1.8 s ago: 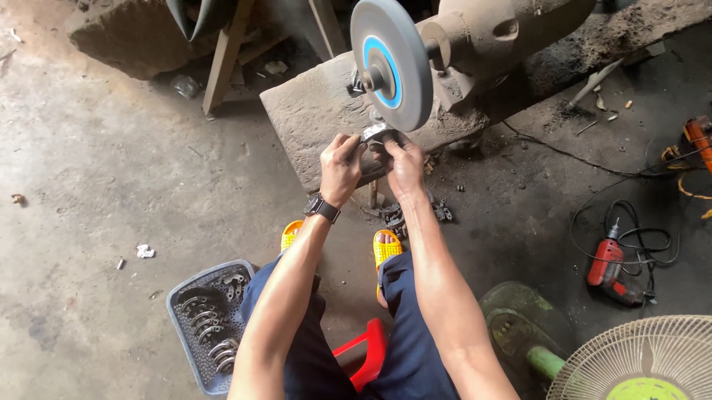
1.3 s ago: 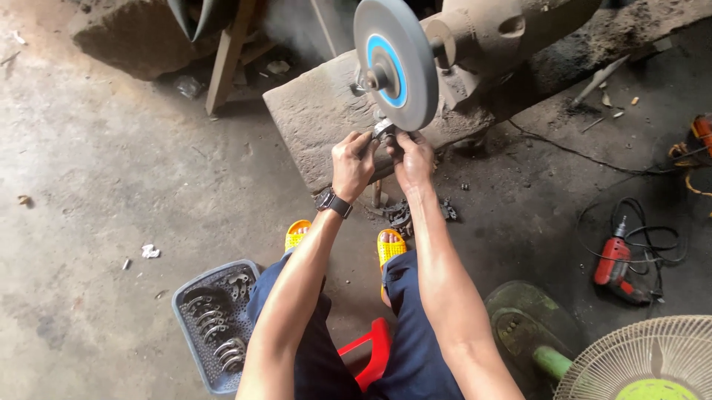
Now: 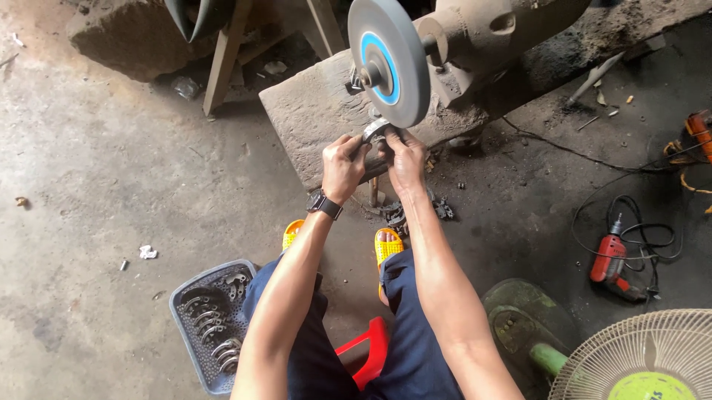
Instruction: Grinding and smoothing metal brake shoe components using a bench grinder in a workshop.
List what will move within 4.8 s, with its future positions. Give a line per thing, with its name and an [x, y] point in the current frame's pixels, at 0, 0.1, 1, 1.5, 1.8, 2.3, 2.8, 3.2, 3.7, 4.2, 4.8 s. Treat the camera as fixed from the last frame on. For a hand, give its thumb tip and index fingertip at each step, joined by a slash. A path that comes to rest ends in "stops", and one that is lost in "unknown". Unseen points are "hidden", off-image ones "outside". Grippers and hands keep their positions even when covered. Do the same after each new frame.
curved metal brake shoe: [375, 129] [377, 129] [368, 126] [361, 130] [371, 127] [362, 129] [384, 129] [381, 129] [376, 127] [403, 139] [394, 136]
left hand: [367, 145]/[366, 149] [370, 142]/[369, 147] [359, 146]/[358, 144] [349, 148]/[348, 151] [363, 147]/[360, 148] [349, 146]/[349, 145] [377, 137]/[375, 140] [368, 137]/[367, 137] [360, 136]/[360, 134] [387, 140]/[387, 144] [385, 145]/[387, 143]
right hand: [387, 126]/[384, 129] [391, 128]/[388, 128] [379, 126]/[376, 126] [371, 131]/[369, 129] [384, 129]/[381, 127] [372, 131]/[370, 130] [398, 128]/[398, 126] [391, 135]/[390, 131] [383, 134]/[382, 130] [413, 139]/[408, 141] [410, 130]/[406, 136]

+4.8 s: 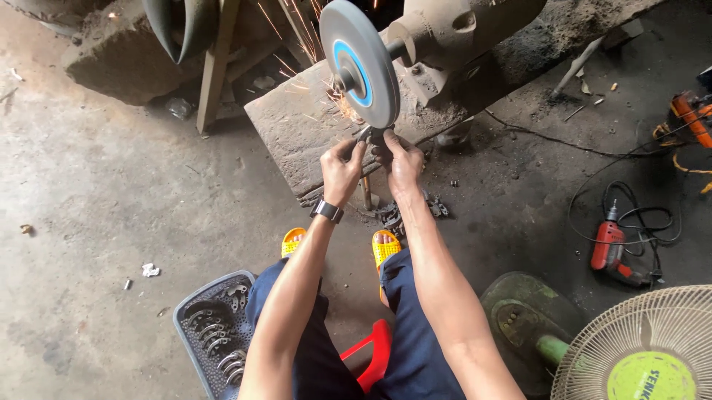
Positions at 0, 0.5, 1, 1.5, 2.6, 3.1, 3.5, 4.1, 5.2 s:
curved metal brake shoe: [372, 136] [356, 138] [378, 134] [361, 141] [360, 177] [346, 313] [332, 329] [378, 193] [351, 130]
left hand: [363, 144]/[365, 143] [347, 158]/[350, 155] [357, 137]/[364, 134] [349, 157]/[348, 150] [354, 202]/[352, 200] [348, 345]/[346, 334] [335, 367]/[331, 352] [358, 208]/[359, 204] [337, 142]/[338, 140]
right hand: [387, 129]/[384, 135] [367, 135]/[365, 137] [387, 137]/[385, 132] [370, 140]/[369, 133] [368, 170]/[366, 173] [347, 295]/[345, 290] [338, 306]/[335, 301] [384, 197]/[384, 191] [359, 132]/[358, 132]

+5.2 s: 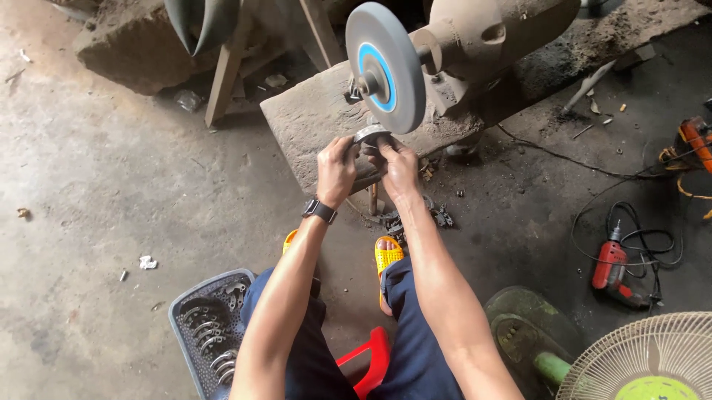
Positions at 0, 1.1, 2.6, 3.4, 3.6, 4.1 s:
curved metal brake shoe: [372, 134] [365, 184] [184, 326] hidden hidden hidden
left hand: [357, 145]/[358, 144] [359, 210]/[360, 199] [195, 319]/[192, 324] [189, 323]/[188, 325] [176, 313]/[173, 313] [332, 266]/[334, 255]
right hand: [379, 137]/[378, 137] [371, 180]/[369, 177] [393, 229]/[395, 226] [370, 237]/[373, 234] [383, 230]/[383, 224] [450, 292]/[453, 299]

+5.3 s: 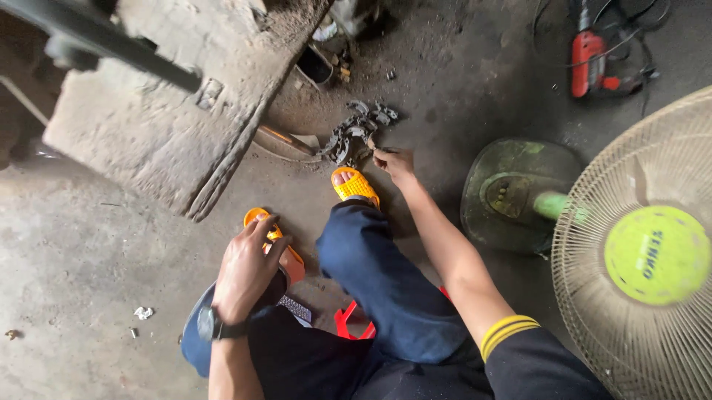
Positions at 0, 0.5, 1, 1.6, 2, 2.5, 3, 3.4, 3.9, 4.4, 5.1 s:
curved metal brake shoe: [373, 148] [290, 210] [223, 180] [176, 125] [178, 113] [173, 112] [157, 117] [144, 123] [159, 120] [152, 121] [137, 121]
left hand: [291, 237]/[278, 220] [299, 251]/[297, 221] [216, 206]/[220, 199] [157, 137]/[162, 135] [156, 117]/[164, 119] [161, 111]/[168, 111] [151, 134]/[159, 136] [142, 146]/[147, 148] [161, 142]/[161, 138] [153, 143]/[160, 151] [136, 149]/[136, 149]
right hand: [372, 149]/[375, 153] [293, 233]/[303, 216] [221, 190]/[221, 173] [194, 113]/[198, 105] [197, 101]/[202, 94] [177, 93]/[186, 87] [169, 102]/[176, 98] [155, 114]/[161, 111] [170, 110]/[175, 103] [163, 106]/[169, 105] [150, 113]/[157, 114]

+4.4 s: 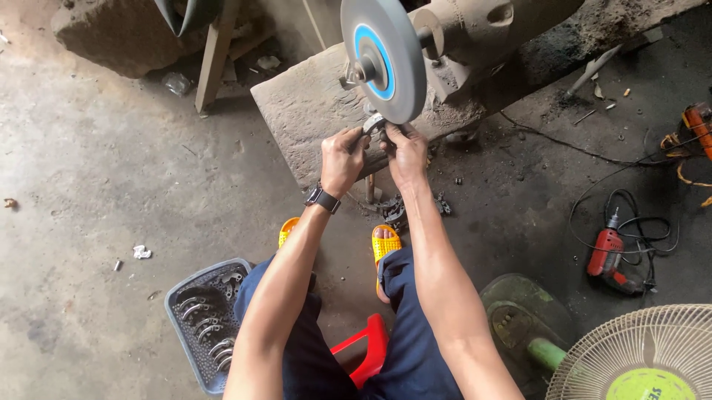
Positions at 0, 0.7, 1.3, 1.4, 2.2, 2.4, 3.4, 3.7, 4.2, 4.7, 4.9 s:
curved metal brake shoe: [374, 123] [364, 118] [370, 123] [367, 121] [366, 120] [353, 118] [363, 120] [364, 121] [374, 126] [387, 127] [381, 123]
left hand: [366, 136]/[366, 143] [353, 133]/[353, 133] [362, 140]/[361, 146] [356, 140]/[357, 143] [359, 134]/[359, 132] [340, 139]/[341, 137] [350, 138]/[352, 136] [355, 135]/[354, 138] [359, 137]/[357, 138] [381, 127]/[380, 129] [375, 129]/[376, 132]
right hand: [385, 120]/[386, 121] [372, 119]/[372, 121] [381, 120]/[379, 122] [374, 119]/[372, 121] [377, 118]/[375, 121] [359, 120]/[358, 119] [370, 121]/[368, 121] [374, 121]/[371, 122] [381, 128]/[382, 127] [402, 119]/[403, 119] [397, 120]/[397, 119]

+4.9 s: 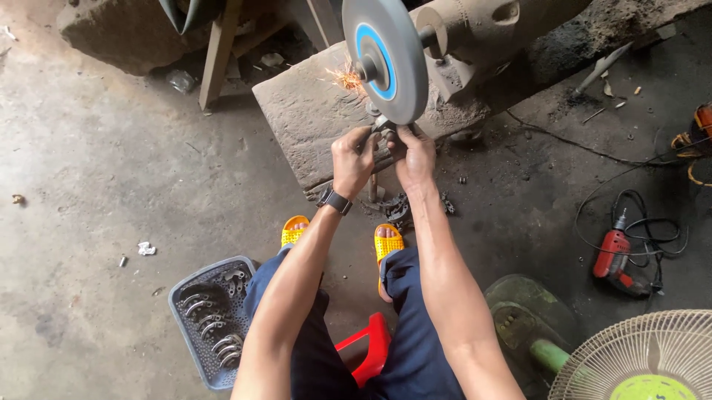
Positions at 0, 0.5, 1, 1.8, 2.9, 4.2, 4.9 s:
curved metal brake shoe: [383, 124] [382, 127] [384, 128] [390, 128] [380, 126] [384, 124] [365, 124]
left hand: [377, 131]/[377, 134] [378, 134]/[378, 136] [376, 136]/[374, 138] [384, 131]/[386, 134] [370, 136]/[372, 146] [376, 131]/[377, 131] [350, 140]/[353, 141]
right hand: [399, 121]/[399, 120] [397, 121]/[397, 121] [397, 126]/[397, 124] [407, 120]/[406, 121] [395, 124]/[394, 124] [400, 119]/[397, 119] [375, 125]/[373, 121]

